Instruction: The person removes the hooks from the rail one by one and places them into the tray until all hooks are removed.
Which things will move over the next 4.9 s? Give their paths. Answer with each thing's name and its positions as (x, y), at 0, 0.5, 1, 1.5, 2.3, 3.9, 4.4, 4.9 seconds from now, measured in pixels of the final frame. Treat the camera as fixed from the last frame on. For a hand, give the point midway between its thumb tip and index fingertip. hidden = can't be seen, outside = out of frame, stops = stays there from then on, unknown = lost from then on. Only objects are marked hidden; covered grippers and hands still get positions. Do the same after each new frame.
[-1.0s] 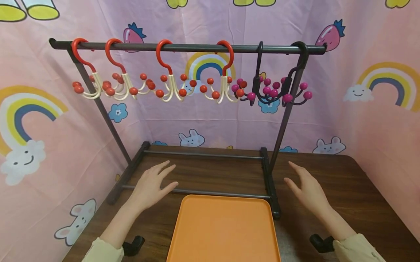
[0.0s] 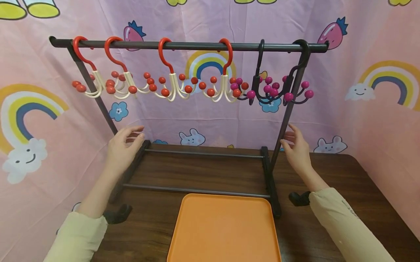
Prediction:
red and cream multi-prong hook: (96, 74) (96, 74) (96, 74) (96, 74) hidden (107, 74) (104, 69) (105, 84)
left hand: (138, 131) (129, 121) (116, 96) (91, 63) unknown

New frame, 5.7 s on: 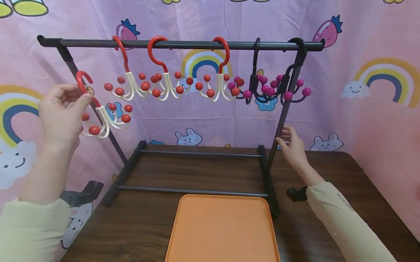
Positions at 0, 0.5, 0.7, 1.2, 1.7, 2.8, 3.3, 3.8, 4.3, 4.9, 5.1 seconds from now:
red and cream multi-prong hook: (100, 111) (125, 127) (135, 133) (167, 149) (196, 167) (245, 212) (250, 212) stops
left hand: (82, 89) (109, 110) (121, 117) (154, 136) (186, 158) (240, 204) (247, 207) (242, 200) (194, 161) (134, 105) (120, 84)

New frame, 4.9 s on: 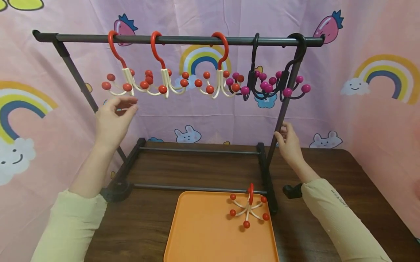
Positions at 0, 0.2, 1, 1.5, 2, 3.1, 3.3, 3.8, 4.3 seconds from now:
red and cream multi-prong hook: (126, 71) (126, 71) (126, 71) (125, 71) (111, 60) (133, 115) (145, 130) (176, 155) (199, 178)
left hand: (131, 102) (117, 81) (101, 40) (112, 40) (97, 31) (120, 91) (134, 109) (166, 140) (190, 166)

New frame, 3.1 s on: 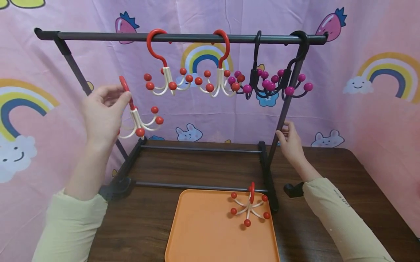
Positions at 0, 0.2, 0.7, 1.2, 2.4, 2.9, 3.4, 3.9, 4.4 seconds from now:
red and cream multi-prong hook: (135, 113) (147, 129) (178, 153) (201, 176) (223, 204) stops
left hand: (122, 89) (136, 108) (168, 138) (192, 164) (215, 198) (209, 189) (185, 143) (157, 81) (146, 46)

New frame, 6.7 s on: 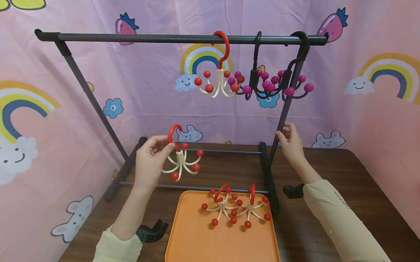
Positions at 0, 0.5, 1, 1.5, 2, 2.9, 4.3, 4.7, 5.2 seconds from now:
red and cream multi-prong hook: (179, 154) (190, 180) (196, 196) (197, 199) (199, 204) stops
left hand: (167, 141) (179, 169) (185, 186) (188, 192) (190, 199) (191, 148) (219, 53) (220, 54) (210, 47)

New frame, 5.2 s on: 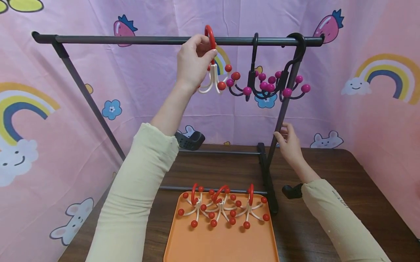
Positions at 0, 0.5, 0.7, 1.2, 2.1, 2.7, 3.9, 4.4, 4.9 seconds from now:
red and cream multi-prong hook: (213, 67) (205, 61) (203, 63) (216, 96) (243, 163) (252, 206) (253, 231) (253, 233) (252, 235)
left hand: (208, 48) (199, 42) (197, 46) (212, 80) (240, 155) (252, 197) (247, 228) (246, 228) (242, 185)

